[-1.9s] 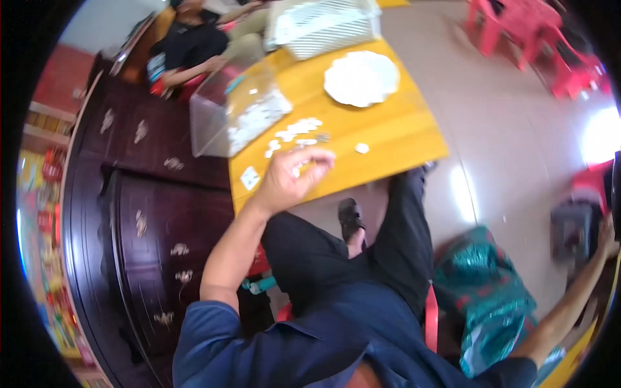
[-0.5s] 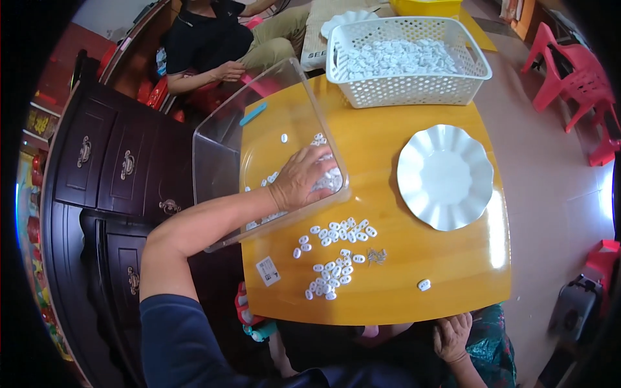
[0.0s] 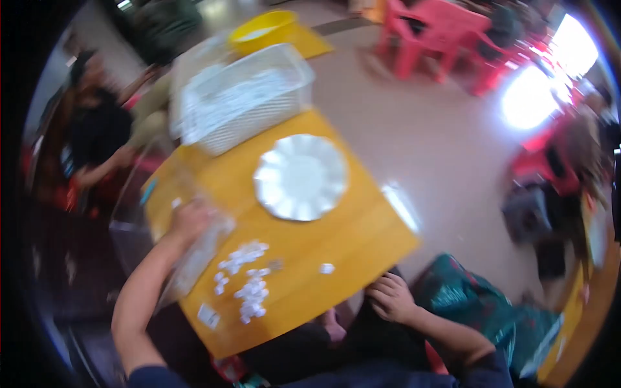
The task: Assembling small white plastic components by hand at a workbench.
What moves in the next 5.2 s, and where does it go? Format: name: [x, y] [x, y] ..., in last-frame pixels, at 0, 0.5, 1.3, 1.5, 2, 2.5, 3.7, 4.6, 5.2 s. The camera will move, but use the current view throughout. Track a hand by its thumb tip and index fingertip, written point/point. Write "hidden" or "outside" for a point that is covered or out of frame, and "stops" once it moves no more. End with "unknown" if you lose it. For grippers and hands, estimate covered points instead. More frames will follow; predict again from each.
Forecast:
handful of small white plastic pieces: [189, 218] [126, 215] [454, 304] [469, 303] [490, 284] [494, 256] hidden hidden hidden
left hand: [213, 213]/[211, 211] [125, 215]/[136, 220] [476, 320]/[473, 317] [482, 312]/[486, 307] [519, 282]/[519, 281] [546, 274]/[540, 248] [374, 333]/[373, 328] [278, 299]/[269, 291] [281, 294]/[277, 297]
right hand: [374, 301]/[371, 292] [345, 317]/[334, 318] [449, 267]/[432, 276] [474, 259]/[459, 269] [497, 250]/[491, 249] [506, 235]/[508, 232] [579, 166]/[581, 167] [343, 345]/[340, 340] [336, 333]/[334, 328]

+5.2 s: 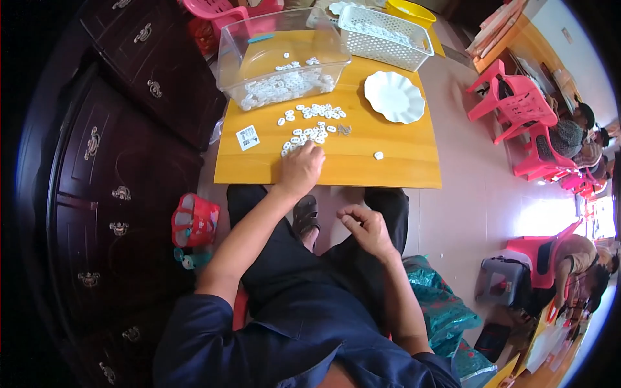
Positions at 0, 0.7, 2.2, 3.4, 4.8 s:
left hand: [324, 157]/[319, 157] [293, 210]/[291, 206] [295, 212]/[298, 205] [341, 234]/[343, 233] [346, 225]/[350, 216]
right hand: [345, 218]/[343, 213] [322, 146]/[322, 142] [341, 181]/[339, 187] [348, 233]/[346, 231] [356, 231]/[356, 228]

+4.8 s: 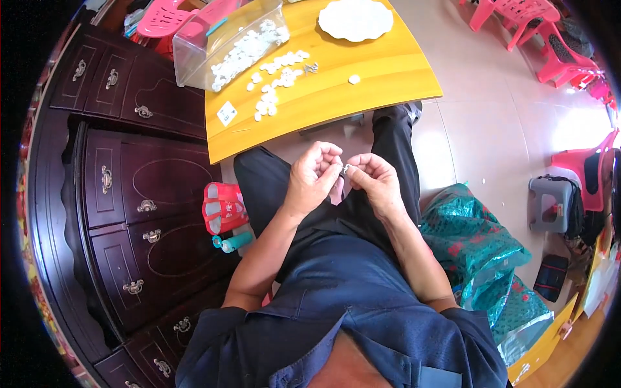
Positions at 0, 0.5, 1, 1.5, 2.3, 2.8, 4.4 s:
small white plastic insert: [346, 169] [346, 170] [349, 168] [349, 167] [351, 166] [356, 162] [369, 152]
left hand: [338, 164]/[338, 153] [338, 164]/[338, 153] [340, 164]/[339, 152] [340, 163]/[337, 151] [343, 163]/[344, 148] [344, 158]/[347, 139] [351, 157]/[353, 144]
right hand: [350, 167]/[350, 165] [350, 169]/[348, 165] [351, 167]/[351, 163] [351, 167]/[351, 163] [353, 167]/[353, 163] [358, 162]/[359, 158] [373, 156]/[372, 151]

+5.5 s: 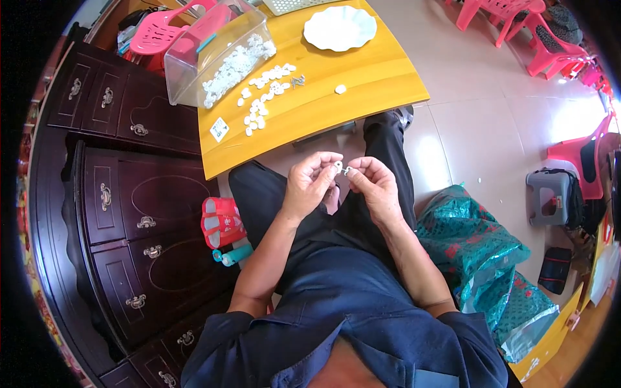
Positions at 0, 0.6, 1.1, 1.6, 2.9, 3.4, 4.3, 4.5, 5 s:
white oval plastic housing: [338, 166] [345, 168] [348, 170] [346, 172] [337, 89] stops
left hand: [333, 167]/[339, 159] [343, 175]/[348, 162] [352, 180]/[350, 157] [347, 178]/[349, 164] [338, 92]/[334, 83] [303, 99]/[296, 86] [308, 139]/[303, 138] [309, 155]/[303, 154] [303, 186]/[298, 187]
right hand: [350, 171]/[350, 165] [352, 168]/[351, 165] [354, 166]/[349, 171] [355, 167]/[348, 175] [356, 169]/[349, 168] [352, 171]/[345, 171] [317, 143]/[316, 143] [282, 116]/[279, 112] [277, 115]/[269, 116]

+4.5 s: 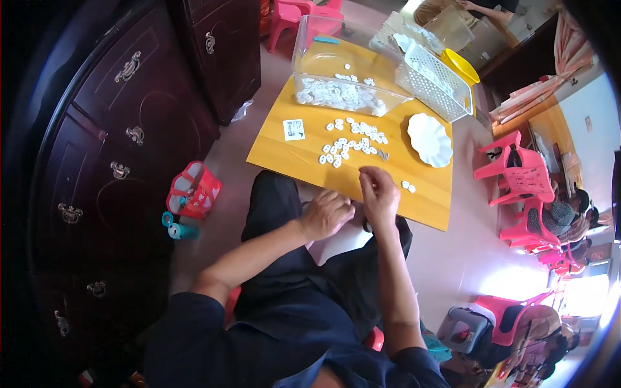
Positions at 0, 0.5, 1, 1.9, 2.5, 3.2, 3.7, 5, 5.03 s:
left hand: [352, 215]/[349, 211] [323, 231]/[318, 229] [323, 231]/[320, 229] [332, 219]/[331, 217] [354, 239]/[356, 234] [355, 242]/[361, 234] [353, 242]/[361, 235] [345, 153]/[349, 146] [345, 152]/[349, 146]
right hand: [365, 175]/[365, 170] [347, 162]/[339, 157] [355, 173]/[356, 170] [358, 202]/[360, 202] [366, 245]/[365, 239] [359, 248]/[360, 242] [356, 249]/[357, 245] [370, 247]/[370, 243] [370, 247]/[371, 244]

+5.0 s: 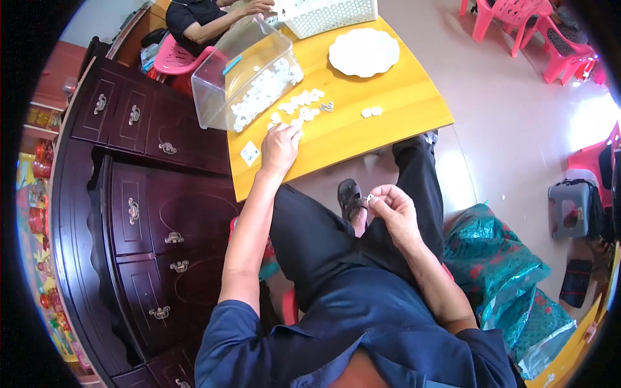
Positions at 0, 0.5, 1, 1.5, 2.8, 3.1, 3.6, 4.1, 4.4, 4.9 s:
white oval plastic housing: hidden hidden [354, 192] [359, 191] [369, 202] [365, 193] [370, 199] [374, 196] [371, 190] [369, 198]
left hand: [299, 133]/[299, 125] [312, 140]/[311, 134] [355, 197]/[356, 185] [358, 197]/[361, 188] [367, 204]/[372, 196] [363, 200]/[370, 188] [368, 201]/[375, 191] [374, 207]/[378, 184] [372, 198]/[372, 183] [369, 204]/[372, 191]

